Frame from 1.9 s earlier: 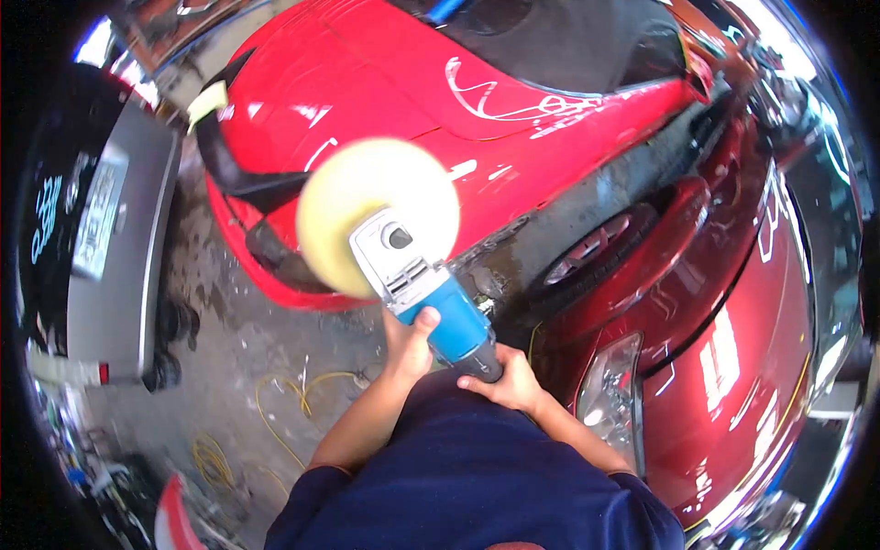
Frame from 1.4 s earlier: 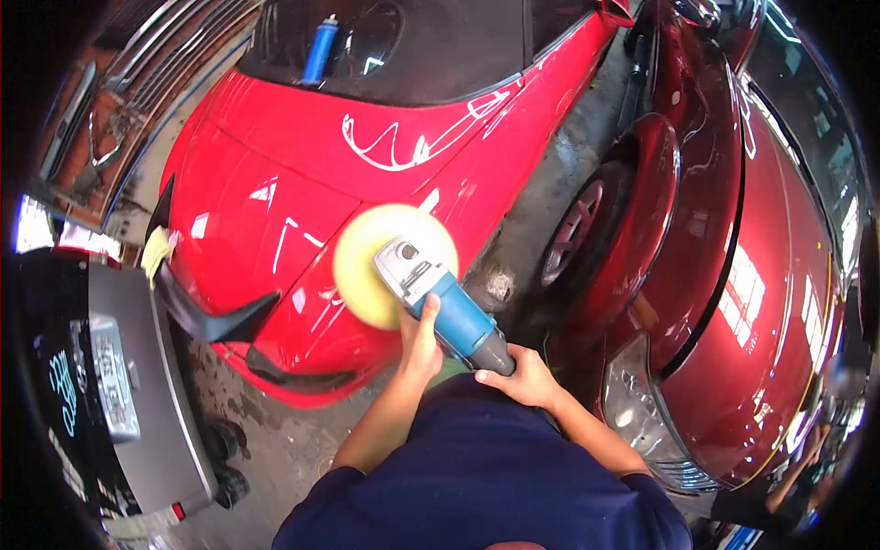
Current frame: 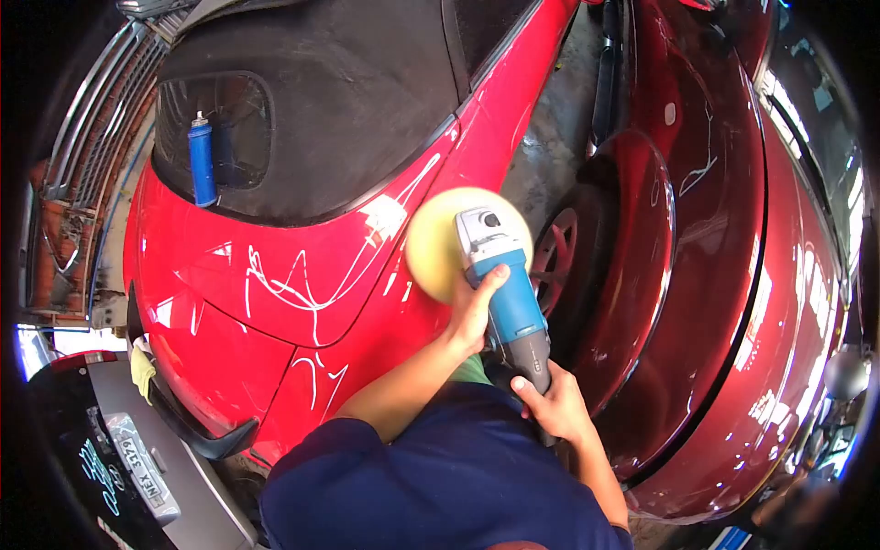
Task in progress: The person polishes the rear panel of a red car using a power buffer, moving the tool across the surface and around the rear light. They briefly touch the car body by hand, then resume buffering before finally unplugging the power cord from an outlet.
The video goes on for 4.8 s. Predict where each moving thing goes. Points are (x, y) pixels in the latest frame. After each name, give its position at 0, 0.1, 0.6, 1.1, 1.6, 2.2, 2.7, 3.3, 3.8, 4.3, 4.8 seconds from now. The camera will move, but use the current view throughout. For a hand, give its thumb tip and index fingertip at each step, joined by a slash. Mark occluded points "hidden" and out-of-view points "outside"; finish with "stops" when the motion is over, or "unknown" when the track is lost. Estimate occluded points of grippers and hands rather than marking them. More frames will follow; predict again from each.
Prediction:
blue power buffer with yellow pad: (495, 267) (498, 255) (484, 202) (476, 187) (485, 151) (478, 174) (436, 240) (419, 255) (430, 234) (408, 258) (446, 218)
left hand: (504, 267)/(508, 261) (506, 255)/(510, 250) (485, 200)/(494, 202) (474, 184)/(490, 189) (481, 143)/(499, 151) (472, 163)/(490, 168) (436, 234)/(443, 231) (419, 255)/(424, 251) (429, 232)/(439, 231) (414, 258)/(419, 253) (447, 217)/(451, 220)
right hand: (510, 380)/(524, 379) (512, 366)/(525, 369) (499, 299)/(520, 310) (496, 277)/(522, 289) (502, 221)/(530, 242) (500, 251)/(526, 267) (479, 332)/(509, 334) (471, 342)/(498, 337) (475, 322)/(501, 324) (466, 342)/(494, 334) (487, 304)/(515, 308)

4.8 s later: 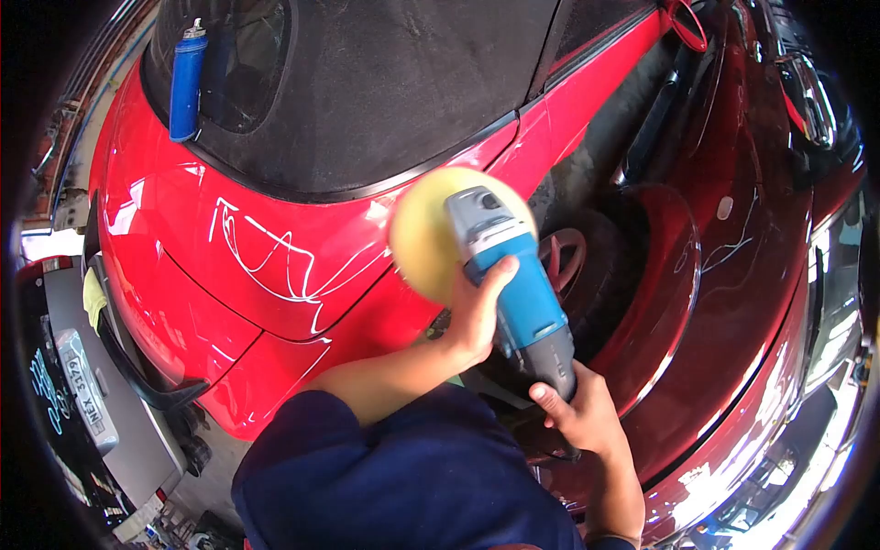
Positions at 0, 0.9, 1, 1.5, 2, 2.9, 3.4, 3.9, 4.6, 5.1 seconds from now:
blue power buffer with yellow pad: (502, 256) (508, 265) (475, 301) (359, 370) (361, 353) (437, 298) (520, 244) (501, 258) (505, 250) (579, 173)
left hand: (507, 260)/(499, 249) (515, 269)/(508, 257) (476, 319)/(501, 299) (359, 438)/(378, 340) (365, 406)/(382, 327) (438, 320)/(439, 283) (525, 245)/(516, 237) (511, 266)/(498, 250) (515, 255)/(510, 241) (585, 167)/(578, 172)
right hand: (526, 389)/(545, 386) (560, 390)/(566, 389) (579, 364)/(572, 377) (482, 130)/(542, 120) (503, 156)/(499, 150) (476, 420)/(509, 352) (546, 362)/(581, 314) (548, 373)/(576, 315) (561, 361)/(585, 304) (610, 271)/(627, 249)

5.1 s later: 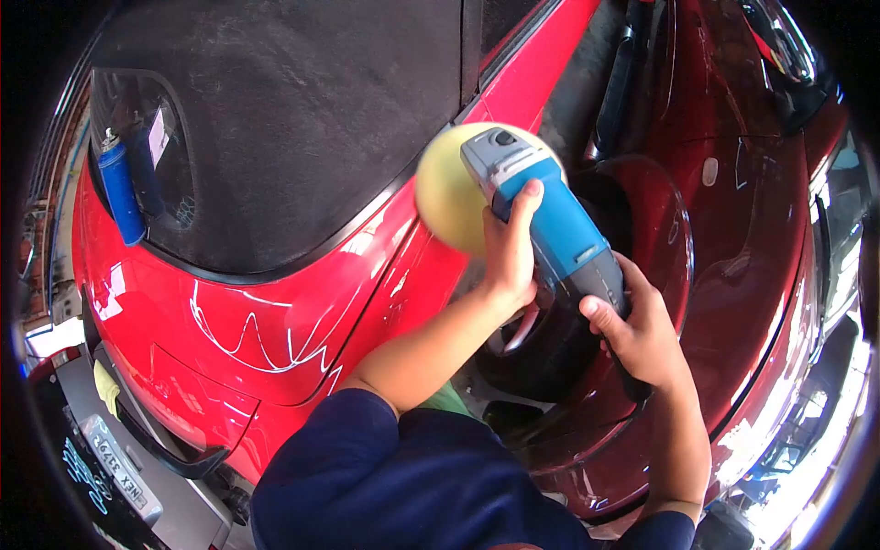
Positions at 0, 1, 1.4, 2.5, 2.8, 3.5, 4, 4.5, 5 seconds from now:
blue power buffer with yellow pad: (527, 188) (526, 180) (499, 241) (527, 182) (501, 271) (518, 184) (518, 254) (499, 242) (413, 357)
right hand: (577, 304)/(601, 261) (587, 291)/(616, 249) (566, 366)/(596, 299) (589, 294)/(611, 254) (566, 388)/(571, 341) (551, 312)/(614, 246) (576, 382)/(600, 331) (546, 358)/(573, 308) (482, 465)/(516, 387)

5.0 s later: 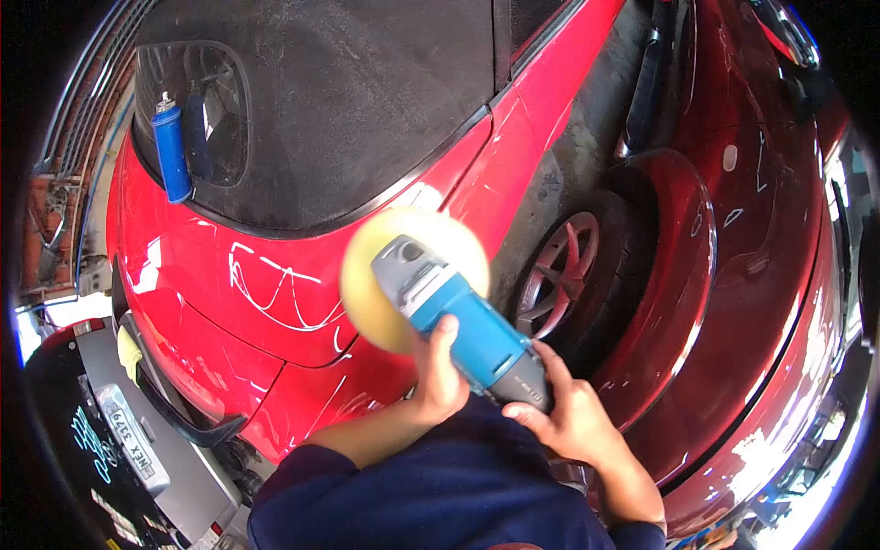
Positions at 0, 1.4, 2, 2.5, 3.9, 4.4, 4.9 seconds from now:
blue power buffer with yellow pad: (443, 304) (495, 265) (430, 343) (493, 242) (450, 296) (418, 300) (470, 266)
left hand: (449, 317)/(452, 293) (504, 264)/(506, 249) (437, 351)/(445, 326) (497, 232)/(518, 226) (453, 300)/(469, 284) (421, 301)/(419, 279) (476, 262)/(481, 250)
right hand: (502, 413)/(540, 341) (536, 377)/(584, 314) (489, 446)/(533, 374) (544, 353)/(594, 290) (523, 407)/(565, 328) (491, 404)/(525, 327) (524, 379)/(565, 316)

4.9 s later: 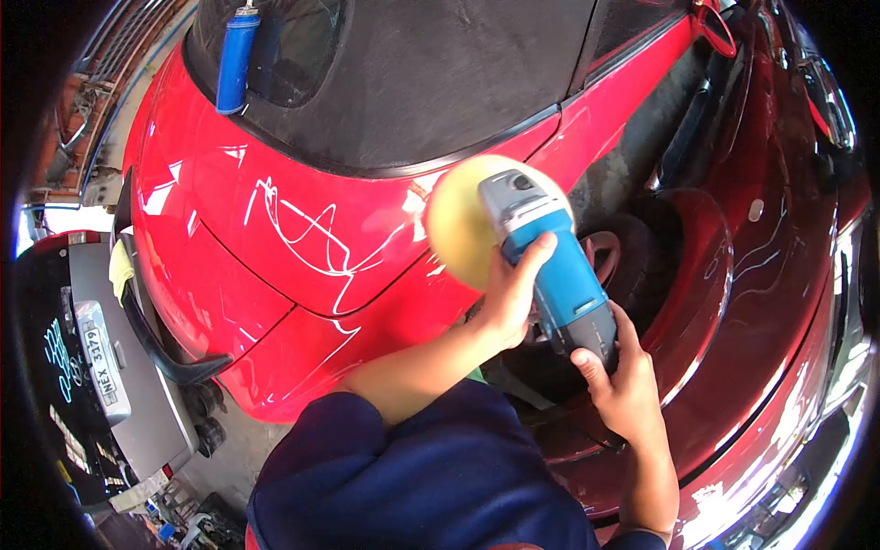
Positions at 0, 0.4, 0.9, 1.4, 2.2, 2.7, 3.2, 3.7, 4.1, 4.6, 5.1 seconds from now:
blue power buffer with yellow pad: (535, 238) (481, 260) (570, 214) (577, 209) (474, 387) (385, 437) (404, 390) (415, 330) (387, 353) (357, 364) (380, 362)
left hand: (545, 234)/(541, 228) (485, 267)/(480, 249) (579, 207)/(575, 206) (573, 203)/(586, 208) (486, 411)/(482, 373) (386, 447)/(397, 417) (403, 408)/(417, 379) (418, 321)/(433, 295) (385, 356)/(399, 327) (343, 367)/(367, 343) (365, 359)/(405, 347)
right hand: (569, 354)/(609, 305) (536, 380)/(577, 315) (601, 320)/(635, 282) (614, 321)/(656, 272) (492, 475)/(531, 417) (438, 504)/(463, 453) (422, 474)/(468, 430) (435, 421)/(463, 393) (409, 442)/(444, 403) (391, 454)/(437, 411) (412, 462)/(457, 422)

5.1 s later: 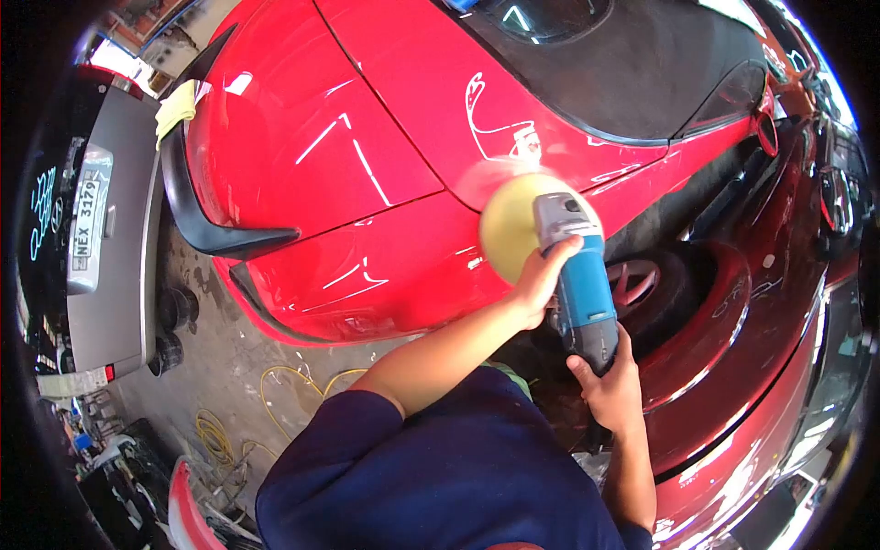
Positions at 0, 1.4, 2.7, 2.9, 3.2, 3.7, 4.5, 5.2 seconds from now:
blue power buffer with yellow pad: (569, 250) (541, 257) (505, 248) (497, 241) (472, 217) (607, 232) (647, 220) (537, 253)
left hand: (574, 236)/(582, 249) (546, 244)/(557, 254) (516, 246)/(509, 237) (510, 241)/(504, 232) (471, 209)/(469, 206) (622, 224)/(624, 237) (659, 209)/(660, 223) (557, 251)/(554, 246)
right hand: (567, 361)/(610, 326) (559, 367)/(604, 324) (523, 360)/(562, 316) (514, 353)/(553, 309) (490, 326)/(528, 283) (627, 327)/(653, 301) (674, 305)/(694, 281) (573, 360)/(608, 311)

